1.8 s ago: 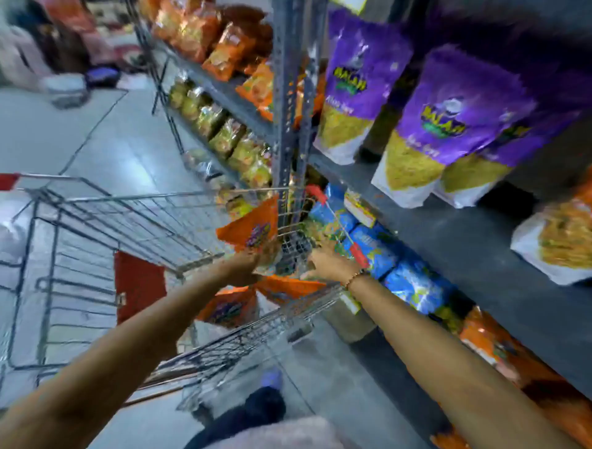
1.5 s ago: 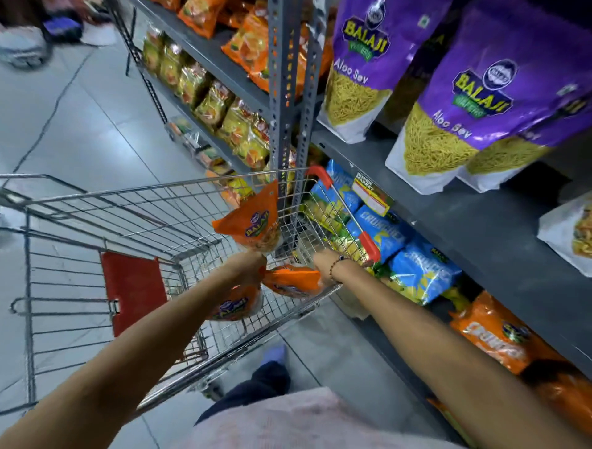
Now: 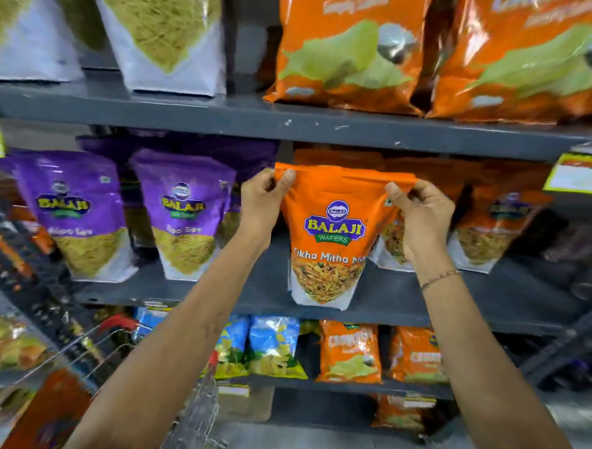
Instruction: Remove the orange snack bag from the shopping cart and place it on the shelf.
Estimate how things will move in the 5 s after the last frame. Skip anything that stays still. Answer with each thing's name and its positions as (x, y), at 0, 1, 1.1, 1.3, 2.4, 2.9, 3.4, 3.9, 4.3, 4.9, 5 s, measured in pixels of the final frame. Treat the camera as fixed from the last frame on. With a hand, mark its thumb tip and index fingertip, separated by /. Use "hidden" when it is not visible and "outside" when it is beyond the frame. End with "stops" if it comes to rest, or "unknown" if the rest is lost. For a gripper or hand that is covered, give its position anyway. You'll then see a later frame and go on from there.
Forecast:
orange Balaji Tikha Mitha Mix bag: (333, 233) (362, 221) stops
orange Balaji Tikha Mitha Mix bag: (51, 417) (51, 417) (51, 417) (51, 417) (60, 441) (99, 328) (325, 282) (450, 250) (439, 239) (436, 237) (436, 245)
left hand: (290, 172)/(291, 183) (299, 218)/(296, 210) (263, 239)/(264, 232) (150, 292)/(156, 288) outside outside (278, 223)/(280, 230) (432, 203)/(431, 208) (443, 197)/(444, 199) (438, 203)/(433, 216) (430, 221)/(425, 223)
right hand: (386, 184)/(394, 181) (384, 225)/(396, 226) (332, 246)/(337, 249) (220, 288)/(228, 286) (82, 369)/(70, 372) (144, 277)/(135, 281) (393, 241)/(394, 258) (534, 195)/(547, 212) (518, 194)/(522, 203) (515, 199)/(523, 196) (517, 214)/(528, 213)

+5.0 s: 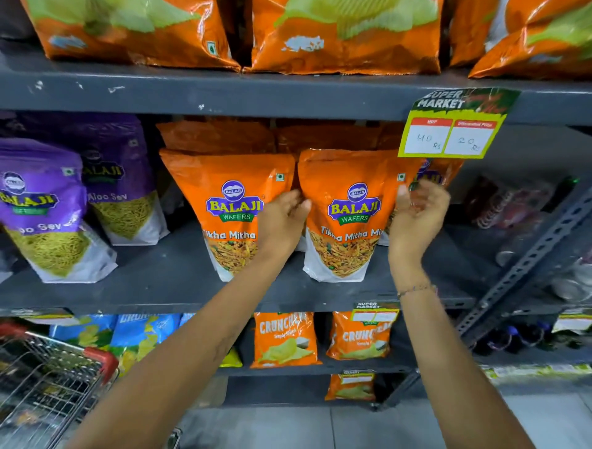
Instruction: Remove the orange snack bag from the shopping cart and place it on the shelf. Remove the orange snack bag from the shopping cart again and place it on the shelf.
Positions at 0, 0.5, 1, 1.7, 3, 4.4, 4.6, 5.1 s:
orange Balaji Tikha Mitha Mix bag: outside outside outside outside (413, 258) (445, 225) stops
left hand: (311, 200)/(311, 202) (8, 368)/(25, 368) outside outside (376, 211)/(363, 229) (189, 266)/(194, 265) (130, 277)/(129, 276) (210, 274)/(200, 243)
right hand: (403, 186)/(416, 183) (130, 328)/(131, 327) outside outside (479, 198)/(469, 207) (257, 262)/(254, 265) (191, 262)/(192, 265) (249, 266)/(274, 248)

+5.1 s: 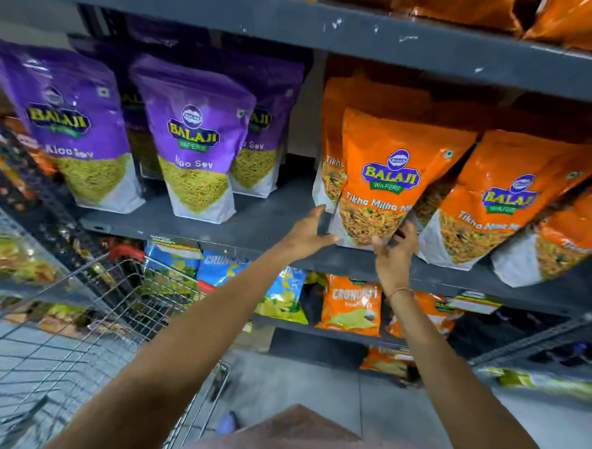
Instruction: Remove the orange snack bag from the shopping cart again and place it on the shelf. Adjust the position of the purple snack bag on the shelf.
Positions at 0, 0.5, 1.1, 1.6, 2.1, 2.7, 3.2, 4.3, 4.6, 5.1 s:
orange Balaji Tikha Mitha Mix bag: (387, 181) (364, 177) (359, 178) stops
orange Balaji Tikha Mitha Mix bag: (500, 202) (500, 202) (500, 202) (488, 201) (472, 198) (459, 202) stops
orange Balaji Tikha Mitha Mix bag: (553, 243) (553, 243) (553, 243) (553, 243) (553, 243) (566, 221) (554, 216) outside outside hidden
left hand: (338, 236)/(323, 205) (329, 223)/(313, 207) (399, 252)/(394, 230) (444, 251)/(419, 243) (426, 246)/(403, 226) (583, 286)/(522, 250) (533, 270)/(498, 241) (350, 243)/(351, 248) (228, 212)/(204, 204) (204, 210)/(179, 181)
right hand: (374, 236)/(399, 223) (348, 232)/(372, 213) (445, 261)/(447, 272) (465, 261)/(480, 242) (455, 264)/(471, 244) (568, 274)/outside (550, 272)/(559, 257) (409, 269)/(410, 272) (276, 234)/(280, 215) (211, 209)/(227, 184)

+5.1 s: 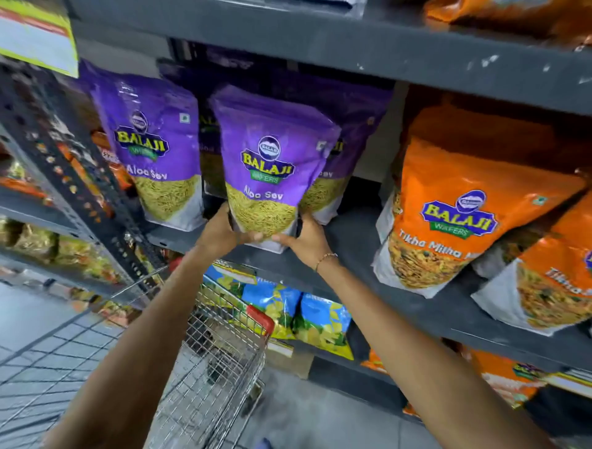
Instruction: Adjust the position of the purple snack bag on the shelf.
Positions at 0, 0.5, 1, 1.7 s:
purple Balaji Aloo Sev bag: (266, 169) (318, 184) (323, 184) (323, 184)
purple Balaji Aloo Sev bag: (150, 151) (150, 151) (150, 151) (192, 157)
left hand: (264, 238)/(242, 203) (302, 250)/(279, 223) (204, 217)/(142, 202) (207, 225)/(173, 203)
right hand: (272, 237)/(289, 210) (311, 250)/(322, 224) (224, 239)/(230, 220) (213, 218)/(223, 205)

